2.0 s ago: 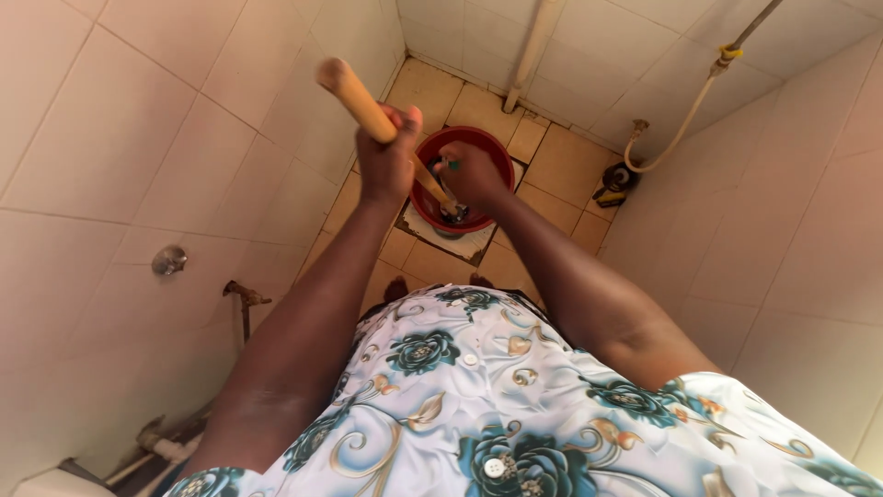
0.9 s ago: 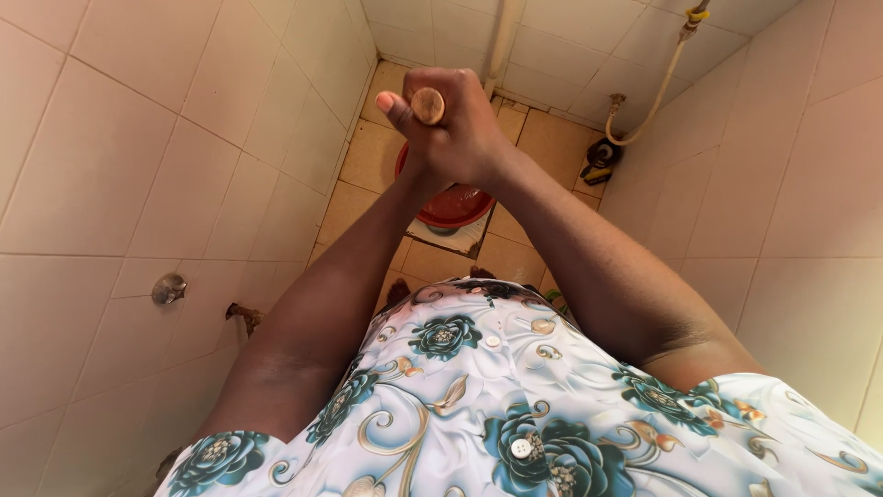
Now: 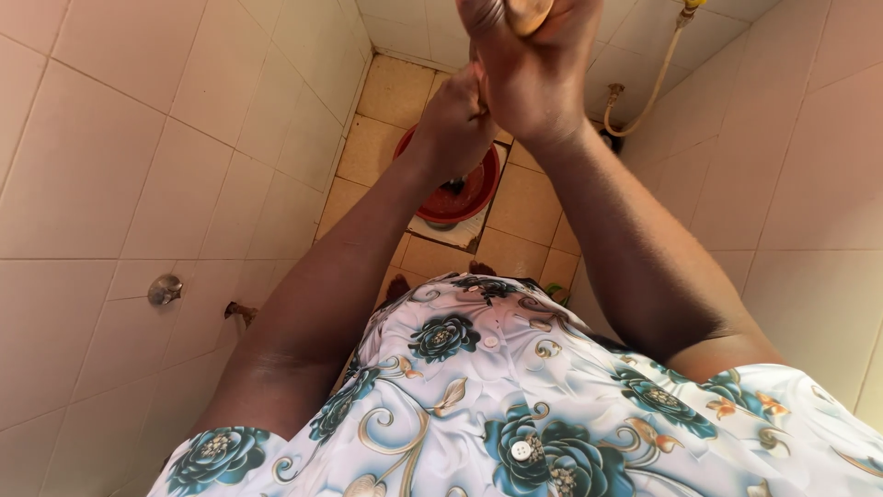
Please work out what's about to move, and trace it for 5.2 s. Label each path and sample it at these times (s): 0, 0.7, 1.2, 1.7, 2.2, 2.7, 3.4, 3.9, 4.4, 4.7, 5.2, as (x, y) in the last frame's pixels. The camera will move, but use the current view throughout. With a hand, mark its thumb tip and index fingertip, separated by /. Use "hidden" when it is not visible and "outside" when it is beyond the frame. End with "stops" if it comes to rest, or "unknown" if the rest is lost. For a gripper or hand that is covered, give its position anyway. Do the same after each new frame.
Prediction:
wooden-handled rag mop: (486, 99) (476, 131) (441, 130) (459, 121) (474, 140) (483, 131) (459, 129) (442, 142) (452, 136) (485, 148) (492, 138)
left hand: (503, 97)/(503, 98) (502, 135)/(494, 127) (446, 88)/(457, 99) (467, 107)/(468, 103) (471, 162)/(477, 153) (493, 159)/(476, 141) (464, 123)/(460, 127) (487, 144)/(489, 129) (468, 115)/(477, 116) (499, 170)/(501, 154) (501, 150)/(499, 141)
right hand: outside/(485, 39) (456, 38)/(475, 83) (388, 112)/(444, 117) (428, 78)/(444, 103) (471, 70)/(487, 121) (486, 63)/(505, 102) (426, 70)/(448, 97) (402, 127)/(443, 144) (420, 113)/(449, 136) (480, 78)/(489, 109) (493, 70)/(504, 109)

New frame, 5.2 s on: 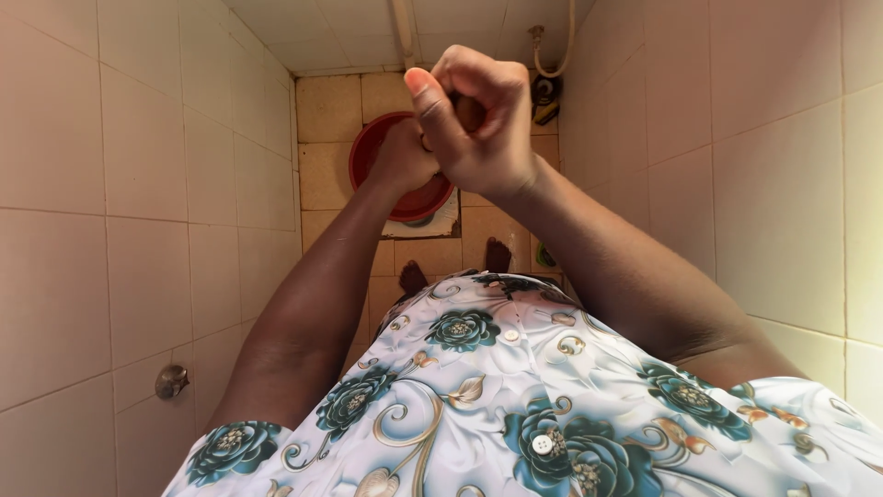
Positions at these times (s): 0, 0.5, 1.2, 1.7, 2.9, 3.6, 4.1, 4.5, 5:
wooden-handled rag mop: (439, 138) (429, 154) (435, 150) (457, 142) (480, 186) (488, 193) (479, 191) (476, 208) (429, 167)
left hand: (453, 143)/(448, 135) (448, 171)/(443, 161) (454, 150)/(441, 143) (463, 155)/(458, 144) (406, 146)/(415, 164) (456, 162)/(464, 168) (412, 143)/(426, 151) (404, 152)/(411, 155) (419, 146)/(423, 153)
right hand: (414, 79)/(438, 113) (403, 99)/(421, 117) (448, 103)/(446, 94) (432, 151)/(432, 137) (502, 191)/(504, 198) (480, 205)/(490, 196) (503, 220)/(507, 212) (487, 233)/(506, 228) (427, 186)/(438, 179)

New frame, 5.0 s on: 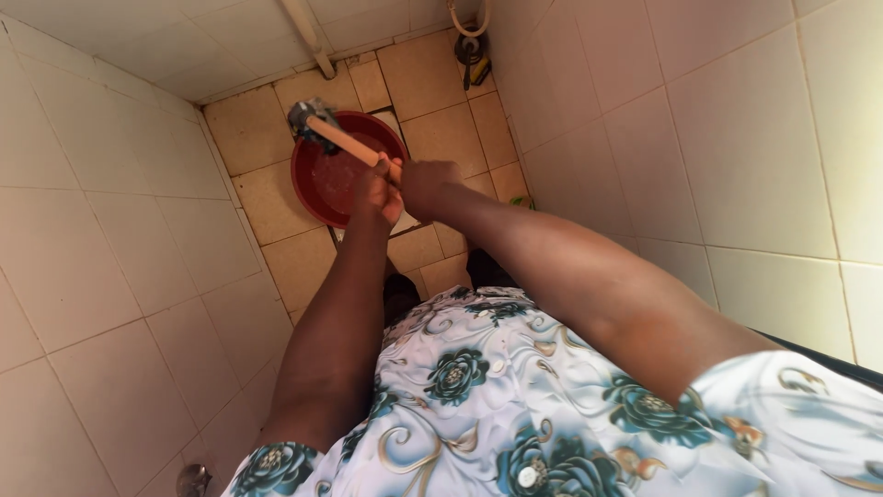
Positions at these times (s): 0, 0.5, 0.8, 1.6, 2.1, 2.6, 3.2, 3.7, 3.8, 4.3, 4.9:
wooden-handled rag mop: (400, 175) (404, 177) (402, 193) (409, 199) (413, 186) (412, 189) (404, 199) stops
left hand: (381, 155)/(388, 160) (384, 147)/(389, 156) (336, 130)/(345, 135) (354, 127)/(364, 134) (342, 127)/(387, 126) (339, 143)/(371, 167) (314, 116)/(347, 130) (336, 135)/(350, 142) (338, 134)/(352, 141) (355, 140)/(371, 148) (341, 131)/(352, 161)
right hand: (408, 200)/(415, 187) (410, 202)/(413, 188) (416, 223)/(428, 203) (358, 144)/(382, 157) (332, 127)/(368, 141) (364, 153)/(376, 157) (368, 183)/(384, 191) (379, 152)/(377, 186) (376, 143)/(376, 186) (346, 104)/(369, 147) (342, 140)/(336, 156)

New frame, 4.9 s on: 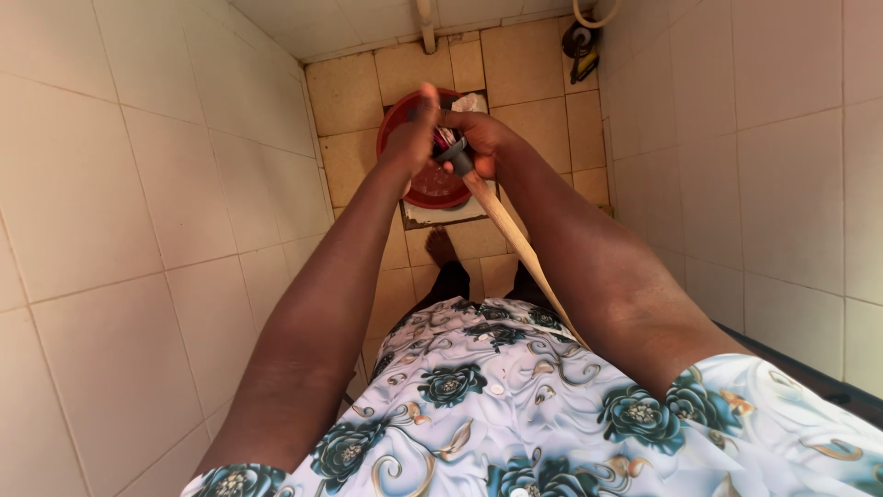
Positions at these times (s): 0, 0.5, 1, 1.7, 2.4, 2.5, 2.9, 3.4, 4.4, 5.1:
wooden-handled rag mop: (477, 185) (473, 182) (465, 182) (455, 186) (441, 170) (439, 168) (435, 172) (447, 167) (453, 173) (431, 152)
left hand: (435, 98)/(434, 132) (378, 91)/(432, 109) (391, 71)/(443, 78) (442, 86)/(450, 94) (454, 114)/(415, 100) (450, 111)/(403, 91) (440, 114)/(401, 110) (375, 96)/(426, 107) (430, 66)/(440, 78) (443, 89)/(418, 90)
right hand: (435, 107)/(424, 122) (423, 114)/(420, 130) (421, 135)/(418, 142) (423, 165)/(417, 152) (411, 158)/(419, 151) (411, 156)/(421, 155) (409, 165)/(407, 157) (412, 126)/(409, 130) (424, 149)/(418, 144) (403, 144)/(407, 142)

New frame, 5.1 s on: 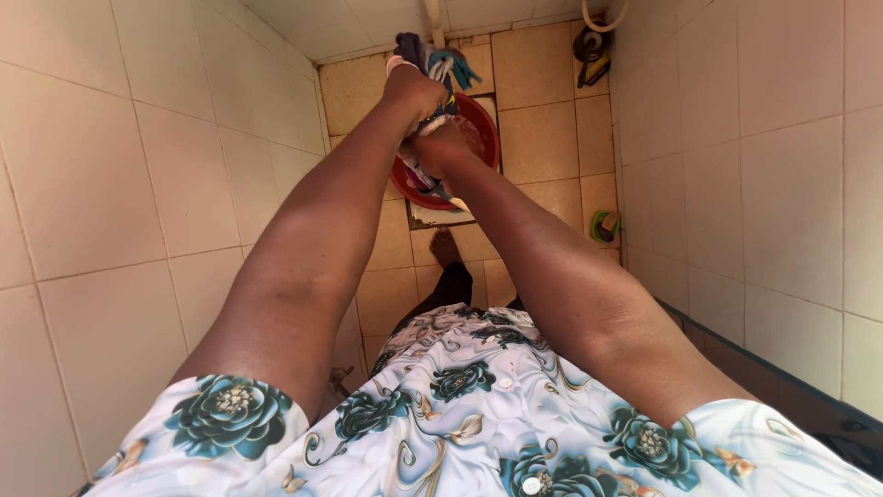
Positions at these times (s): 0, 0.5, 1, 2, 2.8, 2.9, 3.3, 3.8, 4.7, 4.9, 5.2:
wooden-handled rag mop: (428, 155) (431, 155) (428, 157) (459, 168) (472, 173) (468, 171) (447, 159) (442, 143) (446, 139) (447, 140) (440, 156)
left hand: (442, 91)/(417, 91) (443, 108)/(422, 92) (445, 102)/(423, 114) (405, 104)/(468, 111) (413, 74)/(461, 55) (439, 73)/(463, 58) (467, 100)/(463, 106) (459, 110)/(443, 106) (462, 114)/(455, 121) (460, 111)/(447, 118) (458, 121)/(437, 131)
right hand: (397, 148)/(402, 145) (413, 157)/(420, 152) (400, 172)/(411, 149) (427, 131)/(426, 135) (446, 156)/(440, 153) (441, 158)/(435, 151) (424, 167)/(423, 154) (419, 159)/(424, 163) (422, 166)/(438, 156) (418, 154)/(433, 158) (421, 162)/(417, 158)

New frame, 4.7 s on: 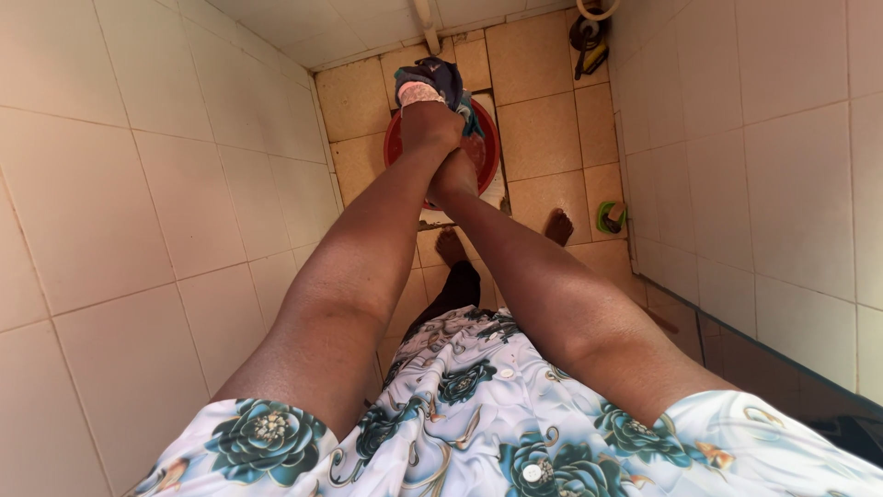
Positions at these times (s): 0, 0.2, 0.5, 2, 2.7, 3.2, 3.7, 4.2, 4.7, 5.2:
wooden-handled rag mop: (439, 145) (440, 147) (434, 164) (461, 196) (460, 188) (448, 182) (443, 169) (440, 162) (434, 163) (436, 177)
left hand: (454, 118)/(447, 126) (452, 116)/(439, 124) (449, 127)/(429, 138) (391, 146)/(437, 156) (366, 95)/(426, 71) (438, 84)/(447, 89) (454, 102)/(434, 100) (445, 120)/(429, 121) (445, 112)/(425, 115) (433, 103)/(418, 111)
right hand: (416, 174)/(432, 163) (412, 164)/(427, 166) (414, 174)/(410, 169) (429, 151)/(423, 159) (431, 160)/(422, 167) (419, 175)/(413, 166) (414, 174)/(419, 159) (406, 169)/(416, 158) stops

